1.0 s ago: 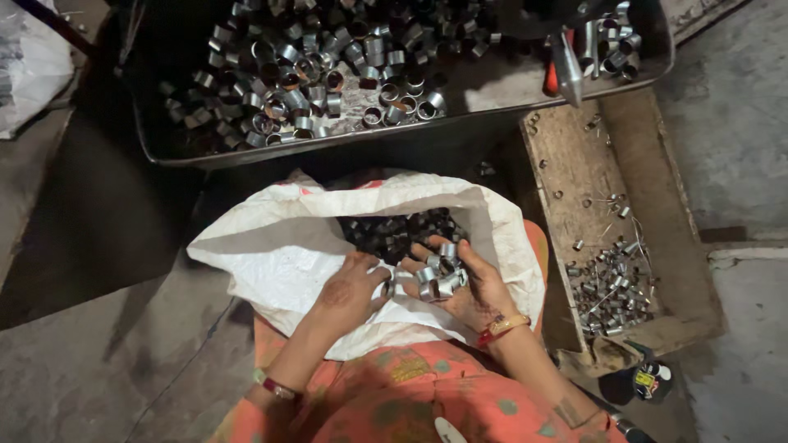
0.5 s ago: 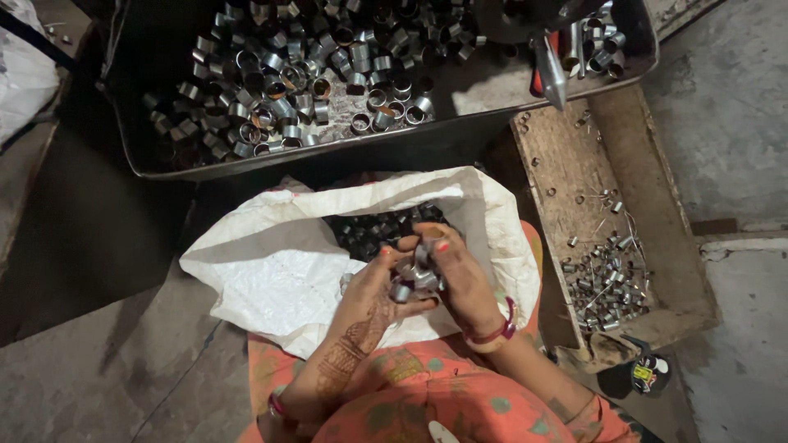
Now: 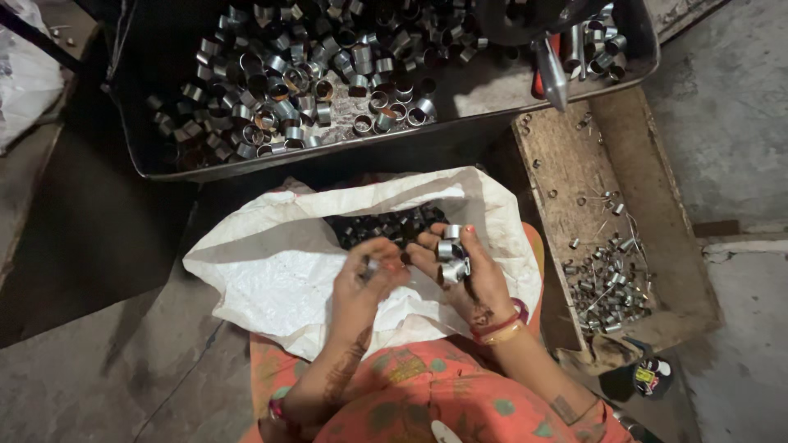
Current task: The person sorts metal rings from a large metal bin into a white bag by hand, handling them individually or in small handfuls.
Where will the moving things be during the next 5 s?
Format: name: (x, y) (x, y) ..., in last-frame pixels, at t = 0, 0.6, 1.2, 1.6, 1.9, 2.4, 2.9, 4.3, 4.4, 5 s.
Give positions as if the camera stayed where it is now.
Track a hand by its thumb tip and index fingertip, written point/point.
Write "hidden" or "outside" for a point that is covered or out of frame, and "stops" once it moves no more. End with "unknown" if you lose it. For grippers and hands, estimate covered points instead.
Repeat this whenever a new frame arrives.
handful of shiny metal rings: (451, 257) (441, 265) (418, 268) (412, 268) hidden hidden hidden hidden hidden hidden
handful of shiny metal rings: hidden hidden hidden hidden hidden hidden hidden (381, 45) (379, 40) (354, 64)
left hand: (392, 265)/(389, 241) (455, 310)/(437, 260) (427, 296)/(415, 270) (402, 291)/(404, 275) (410, 274)/(410, 258) (431, 268)/(436, 270) (390, 185)/(384, 170) (364, 33)/(362, 7) (345, 25)/(356, 7) (331, 33)/(330, 46)
right hand: (469, 225)/(438, 228) (460, 232)/(428, 230) (434, 274)/(427, 248) (428, 287)/(416, 250) (425, 269)/(423, 220) (453, 280)/(445, 252) (515, 196)/(505, 176) (396, 43)/(394, 44) (399, 42)/(393, 37) (369, 50)/(364, 53)

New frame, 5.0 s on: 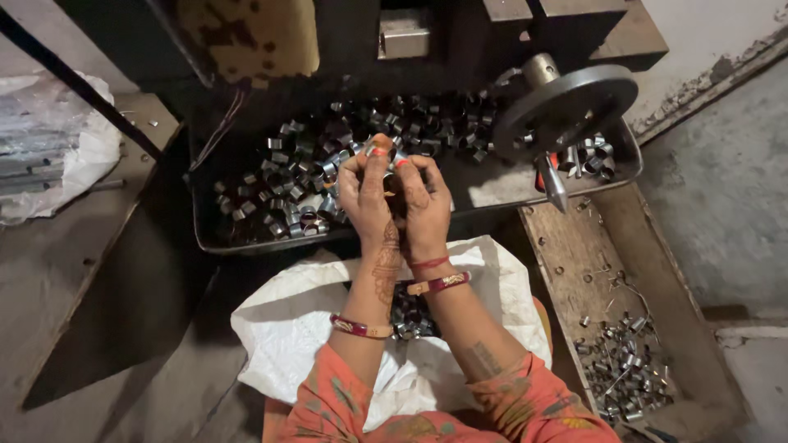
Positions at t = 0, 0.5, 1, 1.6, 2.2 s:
handful of shiny metal rings: (393, 175) (403, 232) (429, 316) (428, 332) (428, 353)
left hand: (376, 152)/(374, 161) (364, 195)/(386, 182) (401, 302)/(431, 273) (408, 325)/(432, 299) (423, 330)/(443, 320)
right hand: (406, 167)/(402, 167) (443, 215)/(422, 221) (511, 323)/(479, 334) (426, 351)/(434, 323) (468, 305)/(463, 300)

